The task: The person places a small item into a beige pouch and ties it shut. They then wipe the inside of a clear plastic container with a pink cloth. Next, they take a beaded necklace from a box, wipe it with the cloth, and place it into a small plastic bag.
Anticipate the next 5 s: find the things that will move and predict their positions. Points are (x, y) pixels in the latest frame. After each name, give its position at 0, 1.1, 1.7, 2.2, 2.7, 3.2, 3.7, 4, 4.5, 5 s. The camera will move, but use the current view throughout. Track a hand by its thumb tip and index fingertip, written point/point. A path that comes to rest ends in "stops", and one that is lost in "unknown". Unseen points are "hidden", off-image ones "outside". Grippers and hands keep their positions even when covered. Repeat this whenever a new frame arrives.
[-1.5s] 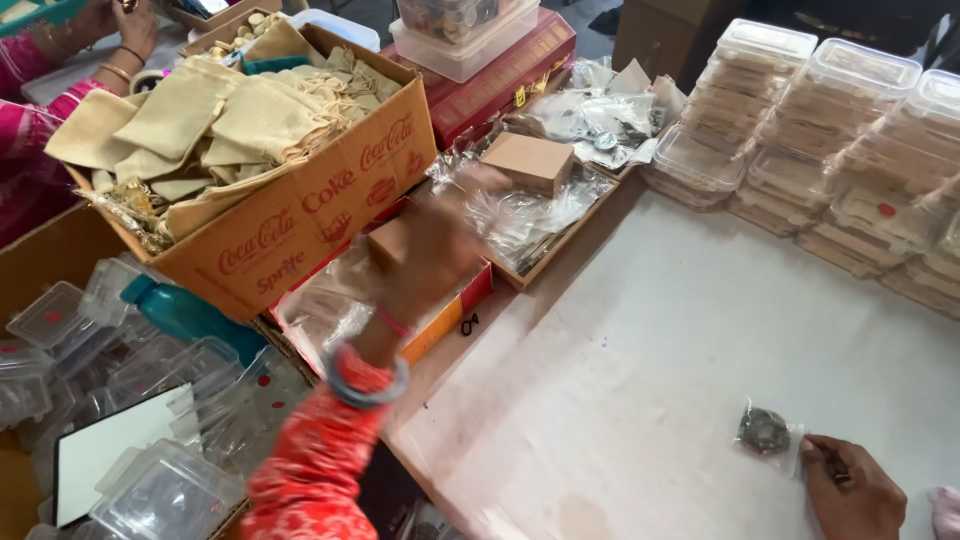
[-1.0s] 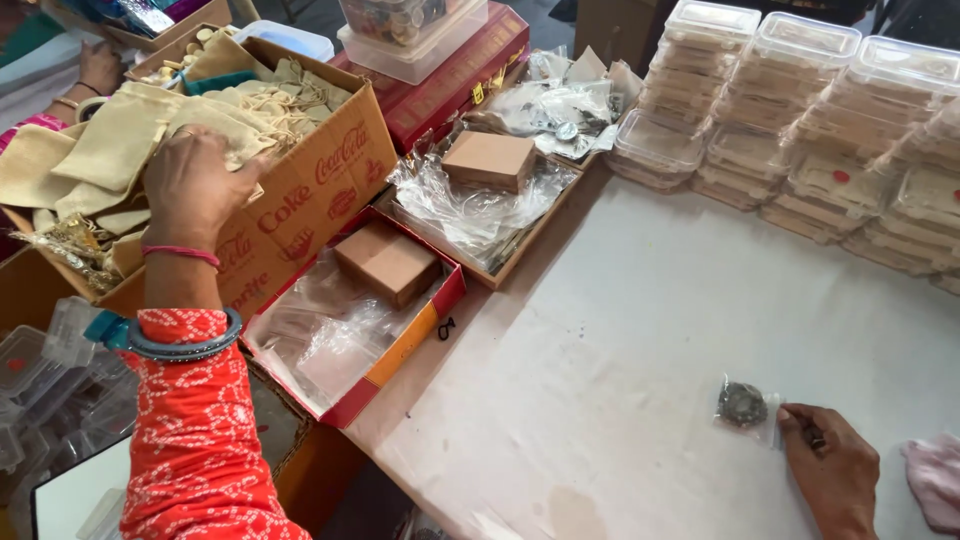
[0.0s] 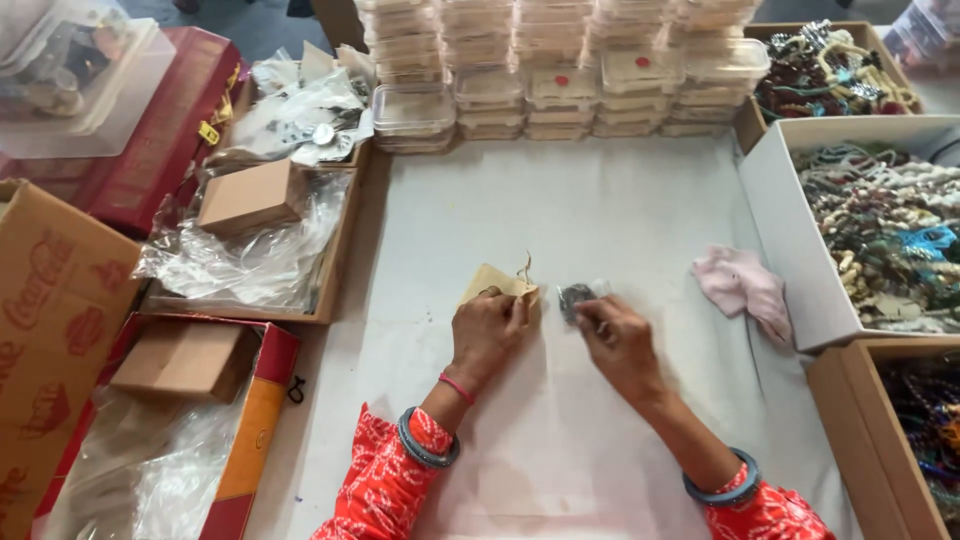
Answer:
beige drawstring pouch: (499, 294) (554, 329) (545, 319) (548, 321) (548, 317) (548, 325) (540, 321) (542, 320) (541, 321) (538, 312)
small plastic packet with dark item: (581, 301) (584, 292) (583, 303) (584, 305) (613, 300) (582, 327) (572, 329) (568, 329) (567, 327) (566, 346)
left hand: (524, 300)/(517, 315) (575, 355)/(561, 285) (567, 343)/(537, 268) (567, 344)/(539, 268) (568, 343)/(538, 267) (566, 348)/(546, 271) (556, 325)/(529, 323) (545, 327)/(532, 324) (541, 328)/(532, 327) (535, 321)/(532, 326)
right hand: (579, 317)/(579, 307) (573, 314)/(570, 309) (602, 307)/(611, 290) (602, 303)/(606, 290) (606, 298)/(621, 279) (582, 331)/(587, 317) (561, 331)/(571, 324) (562, 334)/(570, 325) (565, 333)/(572, 322) (564, 348)/(569, 336)

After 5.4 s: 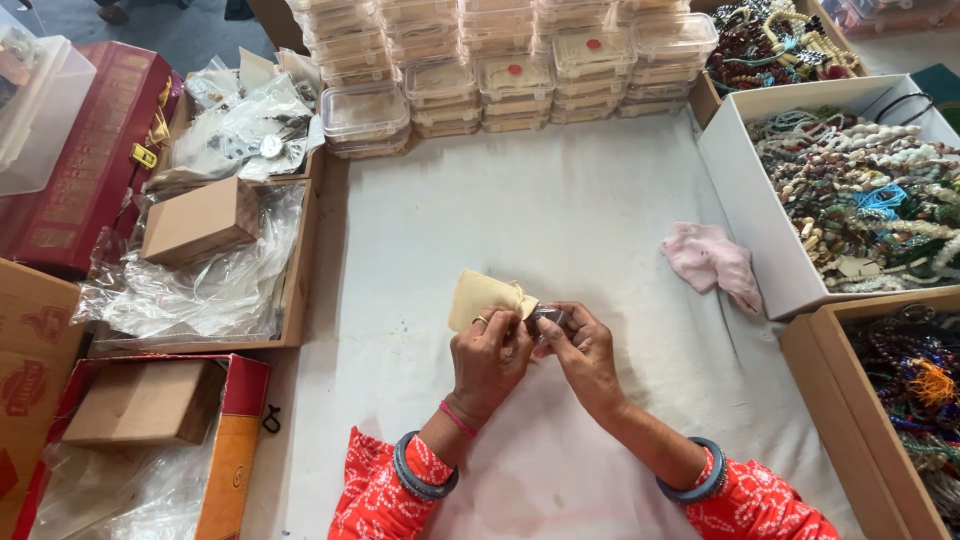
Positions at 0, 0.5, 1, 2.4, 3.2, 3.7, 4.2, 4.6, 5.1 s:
beige drawstring pouch: (486, 301) (492, 292) (501, 290) (492, 319) (536, 307) (526, 324) (522, 326) (518, 321) (504, 308)
left hand: (520, 321)/(516, 323) (523, 323)/(518, 321) (527, 324)/(521, 327) (534, 336)/(527, 339) (496, 295)/(466, 268) (529, 326)/(529, 300) (535, 332)/(537, 306) (527, 326)/(529, 306) (509, 309)/(511, 293)
right hand: (545, 323)/(543, 311) (544, 325)/(541, 312) (547, 320)/(543, 307) (534, 336)/(520, 328) (559, 315)/(549, 306) (543, 325)/(537, 321) (538, 328)/(526, 315) (527, 335)/(522, 308) (559, 302)/(534, 297)

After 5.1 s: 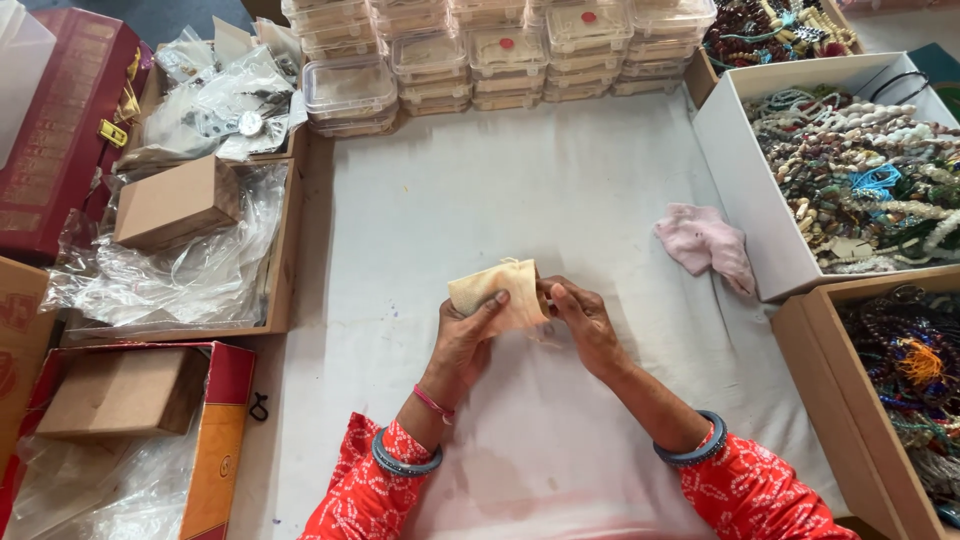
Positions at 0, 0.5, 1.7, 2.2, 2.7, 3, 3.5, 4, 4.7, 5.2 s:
beige drawstring pouch: (499, 294) (538, 310) (522, 316) (532, 298) (517, 270) (535, 265) (527, 264) (532, 262) (524, 260) (516, 259)
left hand: (504, 295)/(507, 280) (523, 309)/(528, 291) (478, 278)/(503, 287) (485, 275)/(509, 273) (472, 264)/(464, 245) (534, 292)/(518, 250) (541, 311)/(537, 271) (542, 315)/(539, 277) (535, 322)/(533, 279) (524, 314)/(521, 275)
right hand: (555, 288)/(529, 284) (551, 294)/(551, 265) (540, 297)/(545, 301) (559, 279)/(556, 282) (551, 287)/(548, 294) (576, 276)/(585, 248) (556, 298)/(553, 271) (600, 258)/(600, 251) (574, 279)/(578, 277) (560, 282)/(563, 279)

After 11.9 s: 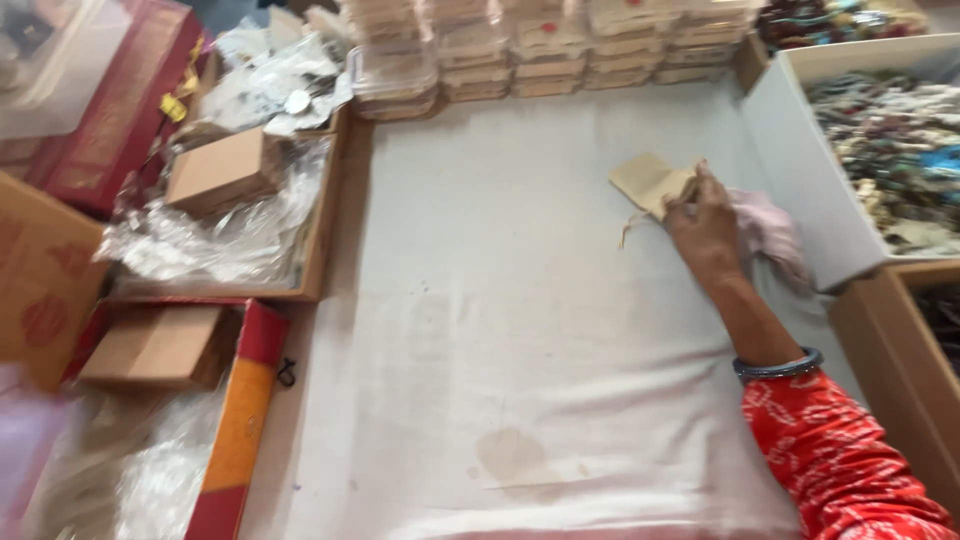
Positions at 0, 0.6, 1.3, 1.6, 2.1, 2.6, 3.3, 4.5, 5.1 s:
pink cloth: (766, 233) (726, 218) (517, 267) (500, 307) (516, 293) (512, 276) (535, 242) (534, 329) (553, 280)
clear plastic container with hinged lid: (27, 442) (519, 255) (528, 267) (527, 262) (531, 253) (535, 259) (508, 266) (525, 262) (531, 261)
left hand: (227, 471)/(200, 428) (520, 302)/(507, 262) (509, 245)/(519, 246) (495, 241)/(513, 237) (498, 241)/(508, 212) (492, 248)/(537, 236) (483, 242)/(491, 215) (510, 258)/(525, 237) (521, 257)/(530, 234)
right hand: (666, 197)/(687, 173) (726, 239)/(735, 214) (539, 288)/(527, 271) (515, 311)/(502, 294) (534, 301)/(514, 277) (520, 294)/(509, 266) (552, 274)/(535, 255) (519, 324)/(507, 309) (545, 304)/(530, 290)

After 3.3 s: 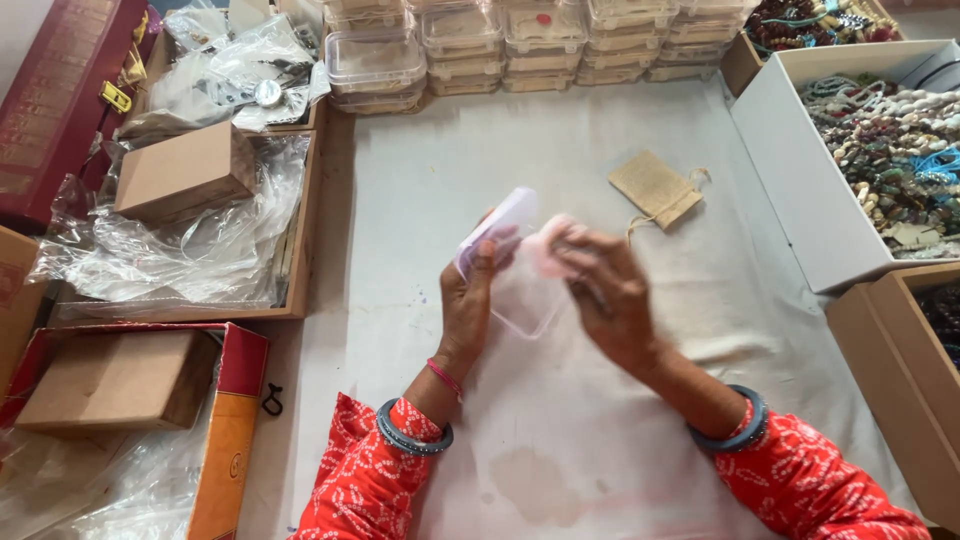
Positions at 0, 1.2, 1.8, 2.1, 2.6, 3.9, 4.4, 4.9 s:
pink cloth: (550, 247) (545, 339) (564, 285) (573, 260) (516, 334) (579, 284) (543, 286) (514, 287)
clear plastic container with hinged lid: (514, 270) (535, 267) (541, 265) (474, 249) (460, 245) (497, 256) (502, 260) (514, 252)
left hand: (488, 245)/(493, 213) (521, 264)/(532, 238) (532, 262)/(537, 235) (442, 237)/(471, 221) (414, 234)/(454, 215) (462, 231)/(492, 224) (468, 253)/(492, 239) (480, 256)/(516, 252)
right hand: (563, 280)/(547, 260) (525, 331)/(512, 315) (551, 308)/(534, 294) (571, 280)/(562, 261) (523, 336)/(518, 302) (586, 291)/(570, 259) (550, 307)/(539, 274) (551, 304)/(514, 299)

